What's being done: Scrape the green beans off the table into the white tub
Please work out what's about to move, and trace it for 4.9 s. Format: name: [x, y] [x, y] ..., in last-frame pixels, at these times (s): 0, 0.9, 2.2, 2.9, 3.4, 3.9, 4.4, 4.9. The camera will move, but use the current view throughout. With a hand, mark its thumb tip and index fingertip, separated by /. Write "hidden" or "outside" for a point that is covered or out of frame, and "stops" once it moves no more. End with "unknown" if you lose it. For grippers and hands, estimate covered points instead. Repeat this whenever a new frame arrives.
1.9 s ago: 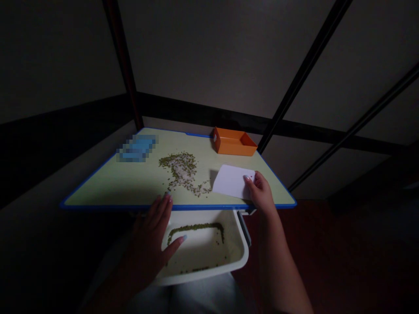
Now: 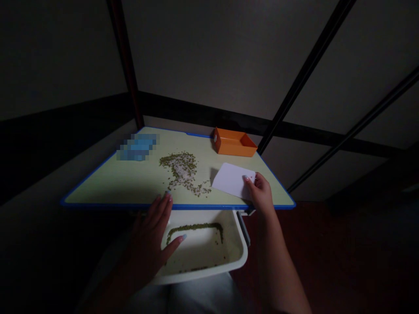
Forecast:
white plastic scraper: [234, 181] [245, 172] [234, 178] [231, 181] stops
right hand: [244, 176]/[247, 179] [254, 172]/[254, 174] [244, 175]/[246, 176] [241, 177]/[243, 178] stops

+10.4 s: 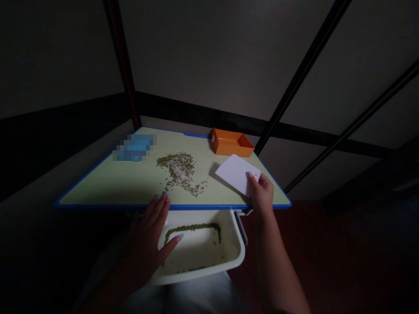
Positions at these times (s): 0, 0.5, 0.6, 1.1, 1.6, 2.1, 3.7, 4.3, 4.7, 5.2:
white plastic scraper: [238, 174] [229, 184] [229, 184] [230, 180] [239, 175] [244, 173] [220, 165] [220, 167] [219, 168] [218, 171]
left hand: [176, 232]/[170, 200] [176, 232]/[170, 201] [176, 232]/[170, 201] [176, 232]/[170, 200] [176, 232]/[170, 200] [176, 232]/[170, 200] [160, 226]/[161, 202] [159, 226]/[161, 201] [161, 226]/[162, 200] [165, 225]/[164, 199]
right hand: [248, 173]/[248, 173] [238, 181]/[239, 181] [239, 180]/[239, 181] [239, 178]/[239, 179] [247, 174]/[246, 177] [251, 173]/[250, 172] [226, 161]/[230, 162] [226, 165]/[224, 155] [226, 165]/[221, 155] [227, 167]/[220, 157]

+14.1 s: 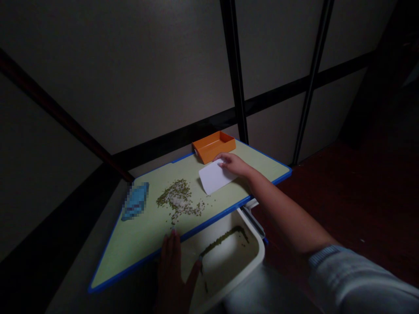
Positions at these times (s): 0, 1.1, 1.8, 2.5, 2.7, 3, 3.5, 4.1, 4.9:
white plastic scraper: [217, 176] [217, 173] [216, 176] [216, 177] [217, 178] [216, 177] [214, 183] [216, 187] [215, 200]
right hand: [219, 165]/[214, 162] [220, 162]/[215, 158] [219, 166]/[213, 163] [218, 166]/[212, 163] [219, 166]/[213, 163] [218, 167]/[212, 164] [216, 173]/[212, 168] [218, 178]/[214, 172] [218, 193]/[215, 183]

